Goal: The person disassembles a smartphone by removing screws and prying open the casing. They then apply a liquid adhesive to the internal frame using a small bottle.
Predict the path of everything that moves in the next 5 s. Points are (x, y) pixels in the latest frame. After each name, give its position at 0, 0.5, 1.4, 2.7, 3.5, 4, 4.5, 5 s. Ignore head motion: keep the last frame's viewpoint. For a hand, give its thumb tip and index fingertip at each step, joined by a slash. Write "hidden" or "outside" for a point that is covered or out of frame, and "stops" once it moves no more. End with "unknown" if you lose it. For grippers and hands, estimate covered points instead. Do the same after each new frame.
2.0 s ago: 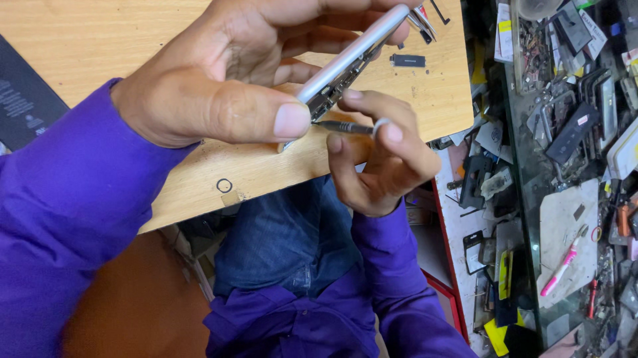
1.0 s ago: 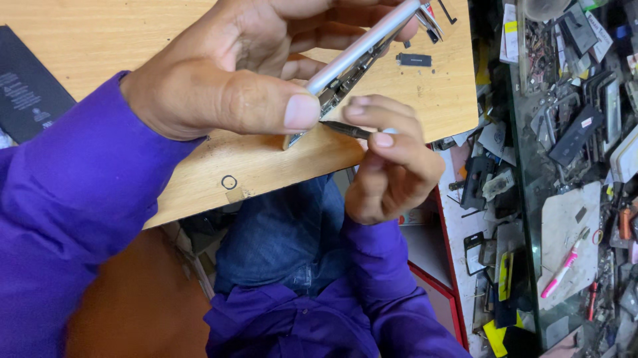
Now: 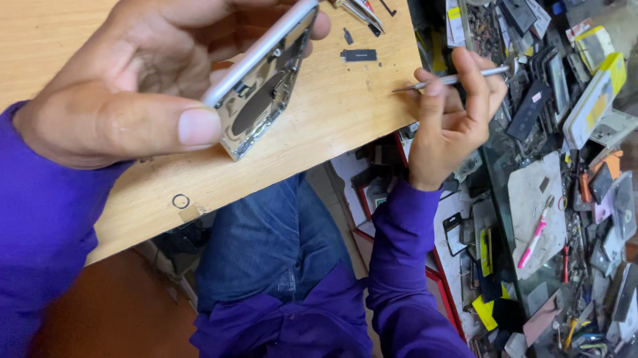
open silver smartphone housing: (263, 80) (262, 80) (271, 85) (236, 164) (225, 167) (226, 160) (255, 149) (252, 149)
silver precision screwdriver: (452, 80) (455, 70) (413, 104) (319, 176) (296, 202) (274, 208) (319, 187) (378, 157)
left hand: (224, 136)/outside (220, 132)/(300, 1) (232, 126)/(280, 0) (195, 149)/(206, 119) (217, 115)/(192, 124) (210, 117)/(193, 119) (220, 129)/(196, 114) (203, 101)/(184, 81)
right hand: (427, 76)/(486, 51) (401, 90)/(467, 44) (399, 112)/(391, 88) (289, 181)/(291, 171) (258, 220)/(268, 197) (236, 233)/(248, 209) (289, 196)/(297, 180) (362, 165)/(376, 132)

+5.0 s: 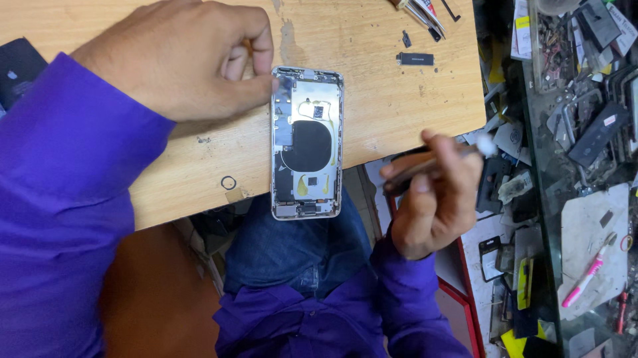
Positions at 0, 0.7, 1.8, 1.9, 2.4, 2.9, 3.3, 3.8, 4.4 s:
silver precision screwdriver: (437, 165) (398, 35) (389, 45) (375, 49) (384, 46) (545, 95) (539, 75) (535, 68) (535, 65)
left hand: (268, 92)/(251, 71) (263, 112)/(248, 78) (262, 115)/(247, 78) (261, 115)/(248, 76) (261, 115)/(249, 76) (257, 116)/(242, 74) (255, 113)/(239, 80) (254, 115)/(237, 76) (256, 117)/(234, 76)
right hand: (417, 172)/(438, 139) (374, 49)/(456, 7) (378, 53)/(413, 24) (380, 53)/(411, 24) (366, 59)/(425, 9) (551, 93)/(610, 76) (474, 91)/(549, 52) (491, 84)/(559, 47) (473, 91)/(544, 50)

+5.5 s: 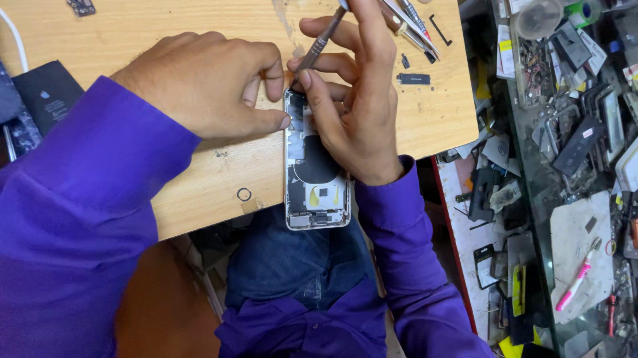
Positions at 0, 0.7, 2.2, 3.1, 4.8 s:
silver precision screwdriver: (319, 45) (303, 61) (531, 89) (554, 139) hidden
left hand: (277, 125)/(266, 93) (278, 122)/(265, 88) (269, 133)/(245, 99) (274, 132)/(250, 99) (288, 117)/(271, 82)
right hand: (307, 75)/(360, 10) (298, 72)/(320, 34) (471, 108)/(524, 77) (527, 140)/(564, 120) unknown

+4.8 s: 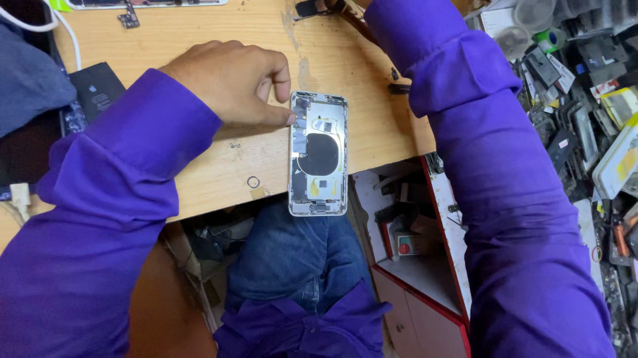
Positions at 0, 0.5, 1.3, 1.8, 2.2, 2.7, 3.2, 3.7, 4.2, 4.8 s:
open silver smartphone housing: (318, 154) (316, 148) (313, 151) (313, 154) (313, 152) (305, 151) stops
small squeeze bottle with green nozzle: hidden hidden (414, 147) (383, 166) (376, 162) (363, 156) (356, 152) (358, 146) stops
left hand: (288, 124)/(273, 96) (286, 120)/(272, 92) (284, 122)/(271, 97) (300, 157)/(278, 136) (295, 153)/(280, 136) (292, 145)/(280, 137) (296, 143)/(280, 136) (297, 137)/(278, 131) (296, 140)/(277, 133) (299, 119)/(280, 123)

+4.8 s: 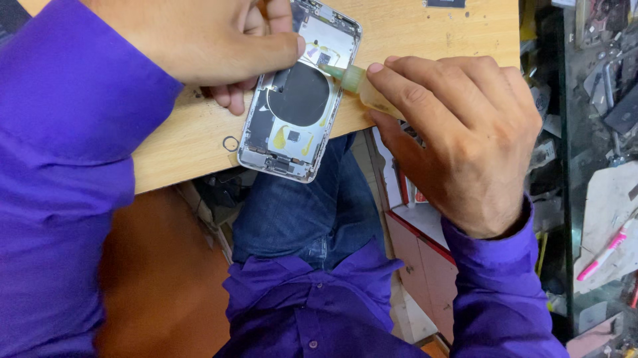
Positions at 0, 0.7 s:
left hand: (290, 47)/(266, 52) (311, 61)/(277, 33)

